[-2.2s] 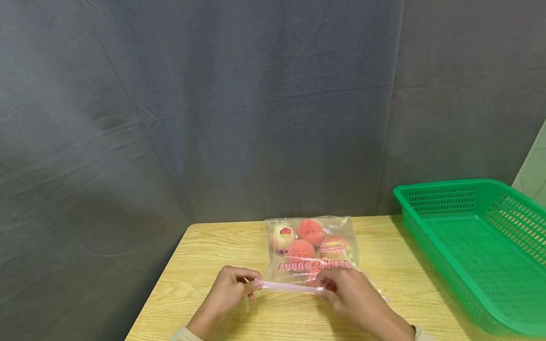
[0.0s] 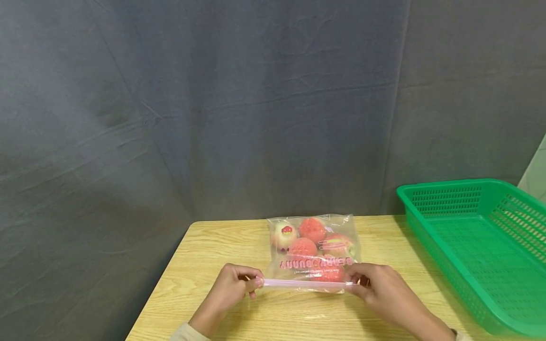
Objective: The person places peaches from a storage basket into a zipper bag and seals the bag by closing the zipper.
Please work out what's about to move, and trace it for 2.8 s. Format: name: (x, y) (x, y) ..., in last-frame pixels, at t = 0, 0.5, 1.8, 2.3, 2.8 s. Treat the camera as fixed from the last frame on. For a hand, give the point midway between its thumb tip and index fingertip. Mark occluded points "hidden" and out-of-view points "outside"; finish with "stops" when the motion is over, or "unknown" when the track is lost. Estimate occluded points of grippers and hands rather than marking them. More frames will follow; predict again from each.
left hand: (270, 281) (271, 281) (271, 283) (275, 305) (266, 308)
right hand: (351, 288) (359, 287) (383, 286) (390, 304) (388, 322)

